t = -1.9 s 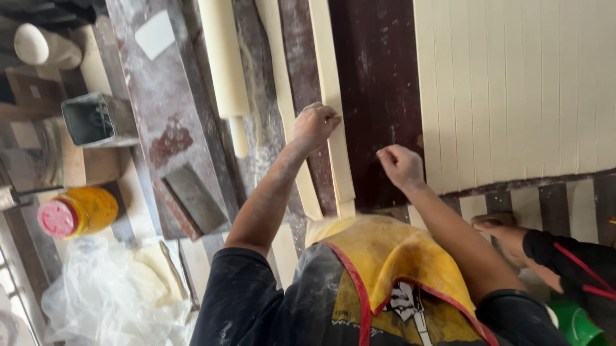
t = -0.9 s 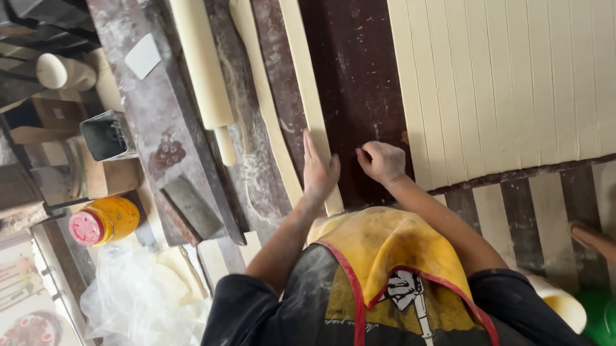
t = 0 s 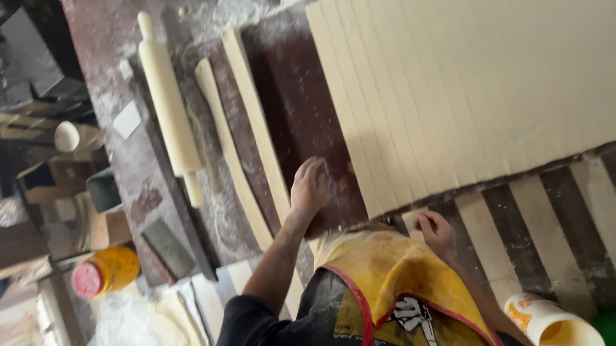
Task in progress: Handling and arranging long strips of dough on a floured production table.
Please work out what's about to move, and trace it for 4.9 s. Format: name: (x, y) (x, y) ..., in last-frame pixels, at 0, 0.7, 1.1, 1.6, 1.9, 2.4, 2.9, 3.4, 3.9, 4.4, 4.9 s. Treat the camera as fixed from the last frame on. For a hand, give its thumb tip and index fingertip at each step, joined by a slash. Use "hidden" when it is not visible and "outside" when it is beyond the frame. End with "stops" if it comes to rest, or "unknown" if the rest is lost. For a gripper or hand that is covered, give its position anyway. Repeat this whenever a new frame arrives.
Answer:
long dough strip: (344, 106) (328, 87) (357, 166) (366, 193) (345, 212) (307, 187) (281, 126) (242, 124) stops
left hand: (320, 174)/(316, 160) (315, 33)/(310, 37) (350, 136)/(351, 135) (359, 171)/(361, 166) (329, 208)/(332, 206) (297, 169)/(299, 166) (274, 109)/(272, 107) (260, 56)/(225, 41) (315, 205)/(284, 185) (297, 209)/(263, 193) (305, 51)/(292, 28)
right hand: (419, 217)/(416, 215) (443, 211)/(443, 208) (449, 205)/(445, 202) (384, 194)/(388, 171) (353, 221)/(352, 210) (328, 227)/(338, 237) (331, 164)/(338, 165) (323, 166)/(329, 168) (332, 158)/(335, 157) (381, 199)/(376, 196) (415, 200)/(414, 197)

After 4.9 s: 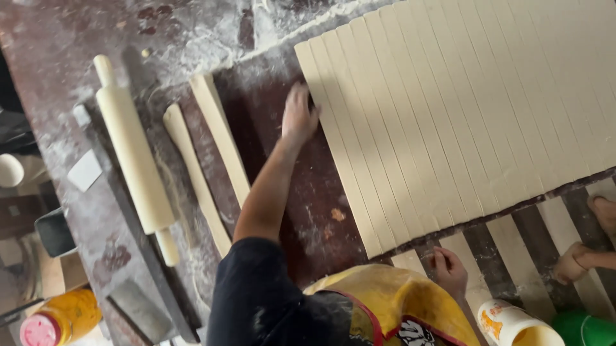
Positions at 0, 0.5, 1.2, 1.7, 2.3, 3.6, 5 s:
long dough strip: (337, 149) (341, 157) (382, 220) (348, 239) (307, 208) (224, 155) (224, 155)
long dough strip: (352, 144) (352, 144) (352, 144) (352, 144) (352, 144) (352, 144) (319, 120)
left hand: (319, 107)/(306, 85) (329, 152)/(334, 148) (379, 206)/(375, 199) (344, 274)/(345, 260) (292, 211)/(290, 205) (304, 282)/(271, 267) (309, 81)/(307, 86)
right hand: (437, 252)/(435, 248) (434, 253)/(431, 249) (432, 251)/(426, 244) (355, 279)/(352, 265) (329, 265)/(339, 269) (317, 255)/(321, 255) unknown

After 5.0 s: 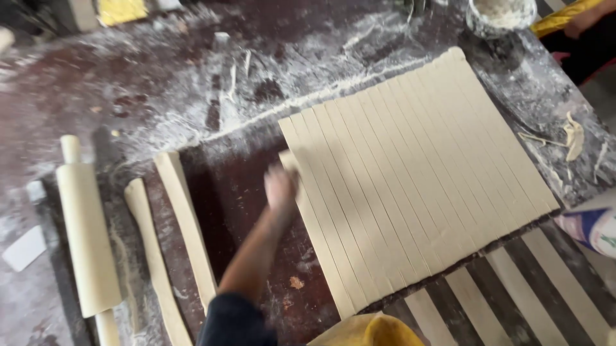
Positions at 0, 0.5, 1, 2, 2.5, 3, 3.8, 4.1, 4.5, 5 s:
long dough strip: (306, 211) (332, 262) (347, 298) (263, 293) (231, 237) (164, 233) stops
left hand: (295, 176)/(292, 180) (325, 242)/(322, 237) (344, 306)/(346, 292) (249, 301)/(247, 291) (191, 156)/(181, 146) (240, 238)/(202, 218) outside outside/(201, 343) (311, 184)/(308, 173) (298, 88)/(291, 78)

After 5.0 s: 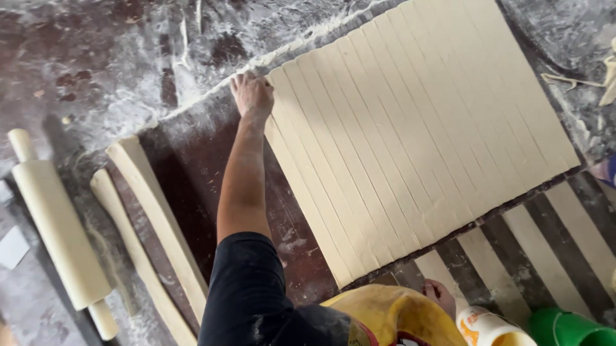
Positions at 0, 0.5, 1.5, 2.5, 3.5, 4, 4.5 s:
long dough strip: (311, 176) (283, 169) (339, 282) (354, 278) (365, 265) (339, 210) (331, 229)
left hand: (271, 89)/(261, 76) (267, 151)/(269, 153) (366, 336)/(361, 323) (382, 329)/(378, 320) (361, 261)/(358, 255) (311, 147)/(311, 142) (312, 128)/(309, 122)
right hand: (427, 282)/(424, 281) (425, 263)/(420, 261) (367, 323)/(355, 298) (369, 305)/(360, 297) (391, 319)/(405, 318) (446, 299)/(442, 297) (432, 300)/(427, 297)

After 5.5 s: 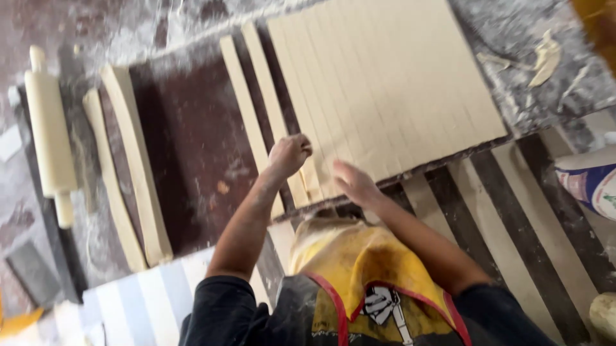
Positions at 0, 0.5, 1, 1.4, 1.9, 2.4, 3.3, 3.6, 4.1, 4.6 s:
long dough strip: (251, 125) (251, 125) (251, 125) (251, 125) (265, 105) (283, 159) (311, 161) (311, 148) (296, 114) (282, 105)
long dough strip: (308, 173) (302, 164) (302, 138) (287, 101) (294, 103) (294, 103) (294, 103) (294, 103) hidden hidden
left hand: (309, 150)/(306, 146) (297, 141)/(296, 137) (299, 120)/(299, 119) (265, 20)/(262, 12) (253, 76)/(255, 78) (280, 139)/(277, 133) (303, 137)/(303, 135) (301, 124)/(301, 121) (275, 41)/(274, 33) (304, 117)/(280, 94)
right hand: (333, 180)/(336, 165) (315, 203)/(313, 208) (333, 188)/(341, 199) (354, 168)/(350, 175) (341, 163)/(341, 168) (320, 165)/(320, 169) (321, 192)/(326, 197) (323, 188)/(339, 200) (366, 187)/(363, 191) (362, 177)/(359, 179)

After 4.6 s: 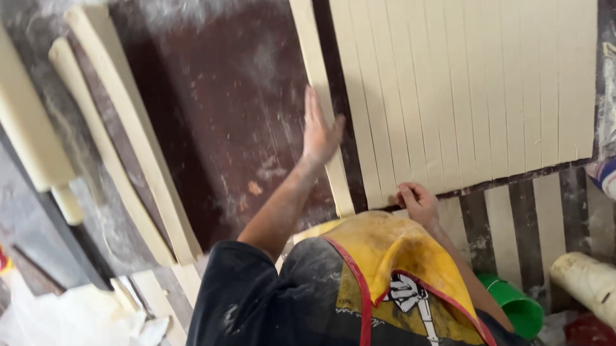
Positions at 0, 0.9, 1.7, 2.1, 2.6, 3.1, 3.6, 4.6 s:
long dough strip: (352, 86) (352, 86) (352, 86) (352, 86) (352, 86) (332, 102) (362, 159) (337, 158)
left hand: (341, 118)/(311, 89) (350, 190)/(320, 168) outside outside outside (324, 89)/(325, 85) (358, 128)/(352, 127) (336, 134)/(335, 128)
right hand: (404, 189)/(399, 189) (435, 204)/(428, 202) (437, 203)/(431, 202) (436, 203)/(430, 203) (432, 206)/(427, 205) (432, 197)/(426, 195) (422, 194)/(417, 193) (349, 200)/(362, 214)

